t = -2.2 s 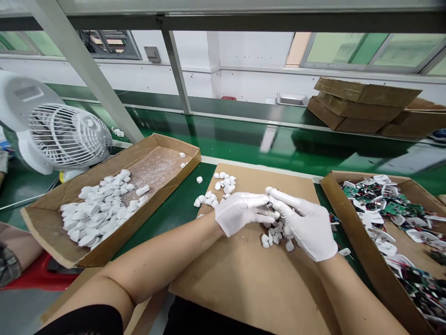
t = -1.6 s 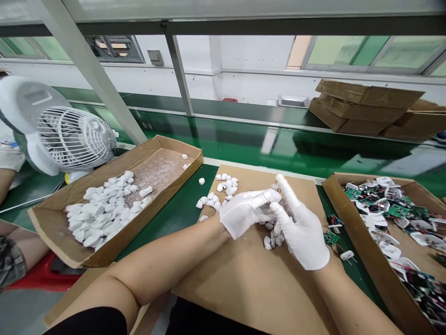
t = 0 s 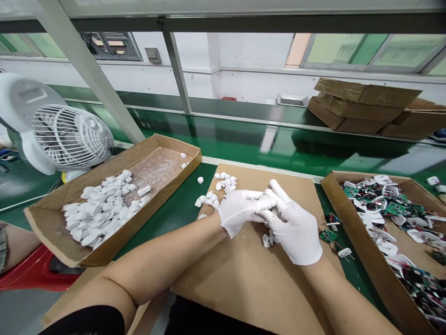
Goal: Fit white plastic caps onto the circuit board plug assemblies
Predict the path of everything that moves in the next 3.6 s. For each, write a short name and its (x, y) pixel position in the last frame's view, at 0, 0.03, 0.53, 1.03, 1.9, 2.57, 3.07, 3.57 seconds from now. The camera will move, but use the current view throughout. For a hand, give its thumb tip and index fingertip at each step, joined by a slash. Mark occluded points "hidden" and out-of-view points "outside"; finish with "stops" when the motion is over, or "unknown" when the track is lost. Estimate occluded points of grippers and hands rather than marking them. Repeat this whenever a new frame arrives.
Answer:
left hand: (280, 208)/(275, 210) (280, 206)/(275, 210) (271, 195)/(279, 201) (273, 195)/(278, 203) (276, 194)/(276, 207) (272, 198)/(276, 206) (273, 194)/(276, 202) (277, 202)/(285, 196)
right hand: (264, 208)/(264, 191) (264, 208)/(264, 191) (266, 207)/(269, 188) (275, 198)/(272, 188) (264, 210)/(271, 184) (265, 204)/(265, 190) (267, 203)/(273, 181) (271, 206)/(268, 191)

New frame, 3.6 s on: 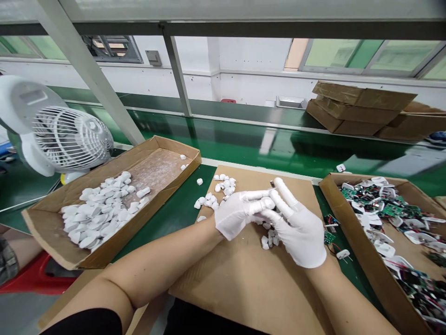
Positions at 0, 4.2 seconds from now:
right hand: (270, 208)/(266, 192) (263, 220)/(261, 222)

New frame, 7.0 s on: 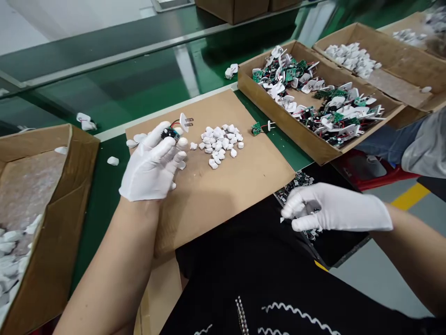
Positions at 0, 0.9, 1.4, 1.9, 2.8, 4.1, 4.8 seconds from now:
circuit board with white plug: (176, 129) (169, 130) (164, 132) (141, 128) (163, 137) (173, 143) (166, 145)
left hand: (175, 138)/(170, 124) (164, 139)/(163, 124) (154, 138)/(159, 123) (147, 154)/(140, 126) (156, 130)/(174, 138) (159, 132)/(182, 143) (151, 129)/(168, 128)
right hand: (291, 227)/(286, 218) (269, 219)/(270, 221) (268, 226)/(258, 220) (166, 80)/(168, 80) (172, 131)/(168, 128) (174, 142)/(171, 138) (172, 152)/(162, 132)

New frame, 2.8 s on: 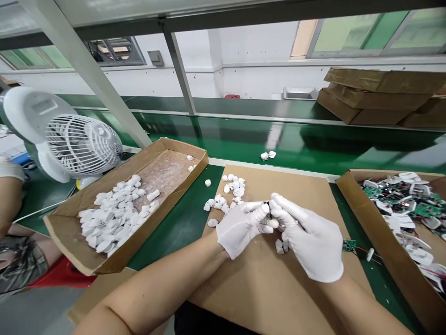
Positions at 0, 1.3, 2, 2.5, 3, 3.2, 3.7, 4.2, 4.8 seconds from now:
circuit board with white plug: (268, 208) (271, 217) (265, 214) (266, 212) (270, 209) (274, 212) (270, 209) (271, 220) (269, 214)
left hand: (270, 206)/(277, 216) (276, 213)/(279, 222) (270, 206)/(276, 204) (271, 209)/(273, 209) (268, 204)/(276, 214) (274, 213)/(283, 209) (273, 216)/(274, 201) (276, 221)/(268, 227) unknown
right hand: (278, 208)/(271, 200) (272, 216)/(266, 204) (263, 220)/(263, 197) (265, 214)/(264, 193) (272, 212)/(270, 195) (272, 219)/(275, 192) (276, 214)/(272, 204) (271, 225)/(260, 209) (274, 219)/(266, 188)

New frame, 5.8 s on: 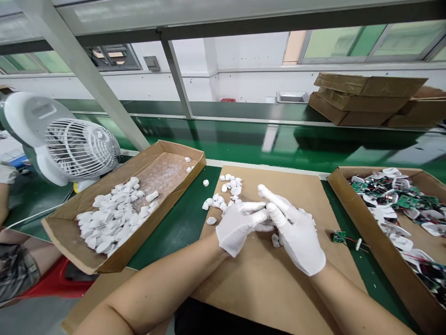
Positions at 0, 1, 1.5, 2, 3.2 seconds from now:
left hand: (277, 213)/(280, 210) (267, 209)/(275, 209) (268, 207)/(274, 213) (269, 208)/(275, 213) (265, 201)/(266, 205)
right hand: (272, 208)/(262, 187) (277, 205)/(264, 195) (273, 201)/(265, 192) (269, 206)/(265, 199) (256, 211)/(256, 190)

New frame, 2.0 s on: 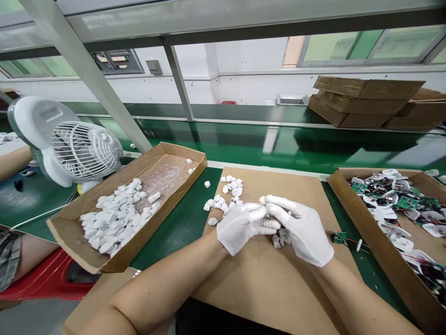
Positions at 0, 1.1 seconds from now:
left hand: (269, 208)/(275, 213) (265, 201)/(266, 205)
right hand: (269, 206)/(265, 199) (256, 211)/(256, 190)

